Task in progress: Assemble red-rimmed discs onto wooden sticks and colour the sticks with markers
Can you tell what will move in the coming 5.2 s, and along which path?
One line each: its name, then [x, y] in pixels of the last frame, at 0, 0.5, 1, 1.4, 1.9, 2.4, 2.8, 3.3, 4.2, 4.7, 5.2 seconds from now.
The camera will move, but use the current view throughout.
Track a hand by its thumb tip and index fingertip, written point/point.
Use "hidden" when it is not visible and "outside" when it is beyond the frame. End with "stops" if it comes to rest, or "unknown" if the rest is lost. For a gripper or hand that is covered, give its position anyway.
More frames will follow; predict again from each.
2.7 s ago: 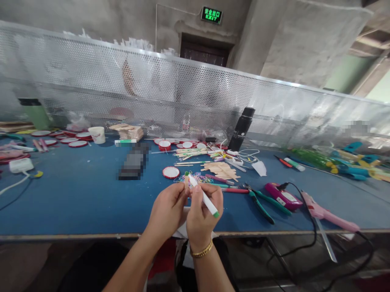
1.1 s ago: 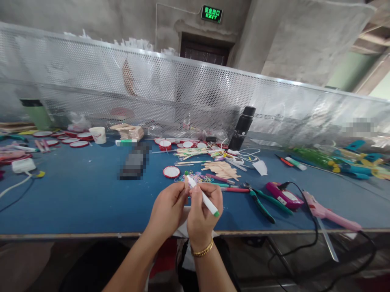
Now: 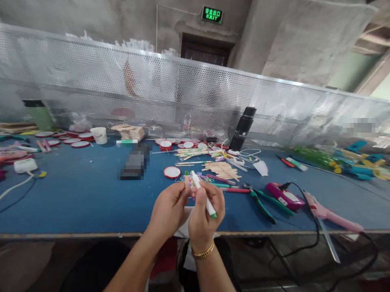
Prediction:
white marker with green end: [204, 195] [203, 198] [200, 199] [201, 198] [201, 198] [202, 197] [200, 197] [205, 191] [207, 184] stops
right hand: [202, 191]/[198, 189] [200, 189]/[201, 190] [197, 190]/[196, 193] [198, 189]/[197, 192] [198, 189]/[197, 192] [199, 189]/[198, 191] [199, 188]/[198, 191] [201, 186]/[200, 182] [195, 179]/[201, 174] stops

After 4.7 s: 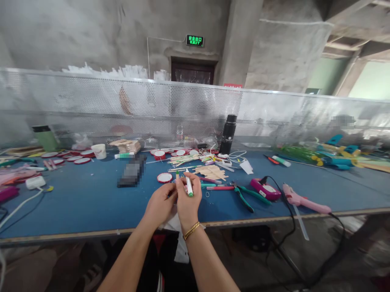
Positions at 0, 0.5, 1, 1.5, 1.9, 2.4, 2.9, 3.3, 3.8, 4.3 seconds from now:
white marker with green end: [188, 183] [188, 184] [192, 185] [187, 192] stops
right hand: [179, 179]/[185, 175] [178, 180]/[183, 175] [195, 180]/[189, 174] [183, 184]/[185, 186] stops

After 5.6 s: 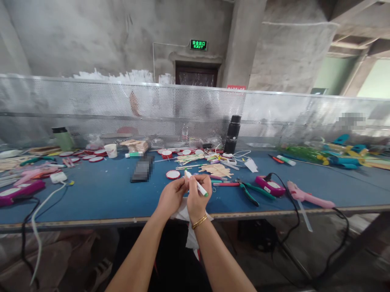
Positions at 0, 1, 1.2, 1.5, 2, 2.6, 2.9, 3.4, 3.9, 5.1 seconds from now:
right hand: [194, 177]/[193, 180] [195, 175]/[195, 179] [196, 175]/[195, 179] [196, 175]/[195, 179] [195, 176]/[195, 180] [194, 177]/[194, 181] [194, 177]/[193, 181] [193, 176]/[193, 180] [194, 176]/[193, 180] [195, 175]/[195, 173]

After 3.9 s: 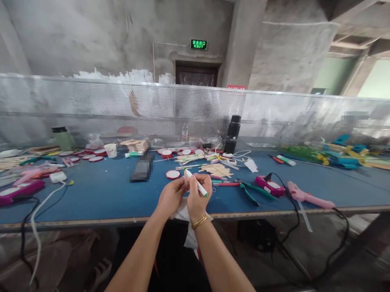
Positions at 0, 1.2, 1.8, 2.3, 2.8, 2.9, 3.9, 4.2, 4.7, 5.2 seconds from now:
white marker with green end: [197, 183] [198, 181] [196, 183] [197, 185] [197, 184] [198, 184] [220, 186] [239, 176] [229, 179] [210, 180]
left hand: [189, 183]/[189, 190] [187, 181]/[189, 188] [188, 182]/[190, 190] [188, 183]/[189, 192] [188, 183]/[188, 192] [188, 183]/[189, 192] [186, 180]/[187, 189] [186, 179]/[187, 188] [185, 179]/[189, 183] [186, 180]/[187, 183]
right hand: [194, 176]/[193, 180] [195, 175]/[195, 173] [193, 178]/[193, 175] [194, 177]/[194, 180] [194, 177]/[194, 180] [195, 176]/[194, 180] [215, 182]/[211, 178] [235, 177]/[232, 177] [230, 181]/[225, 179] [205, 185]/[203, 183]

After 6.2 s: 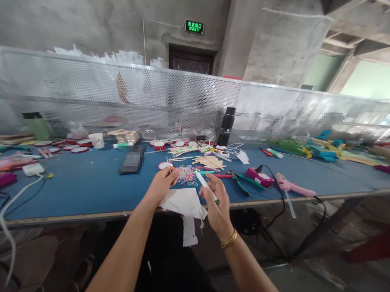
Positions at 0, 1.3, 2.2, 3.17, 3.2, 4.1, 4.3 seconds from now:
white marker with green end: [207, 187] [200, 188] [233, 189] hidden hidden [241, 189] [241, 189]
red marker: [221, 176] [221, 176] [221, 176] [221, 176] [220, 175] [201, 182] [200, 185]
left hand: [180, 170]/[177, 177] [186, 175]/[183, 179] [184, 172]/[184, 178] [184, 173]/[185, 175] [184, 172]/[185, 175] [183, 170]/[182, 176] [181, 169]/[180, 178]
right hand: [206, 187]/[203, 178] [199, 188]/[195, 186] [235, 189]/[231, 184] [228, 175]/[224, 176] [227, 174]/[223, 176] [197, 182]/[194, 182] [194, 184]/[193, 182]

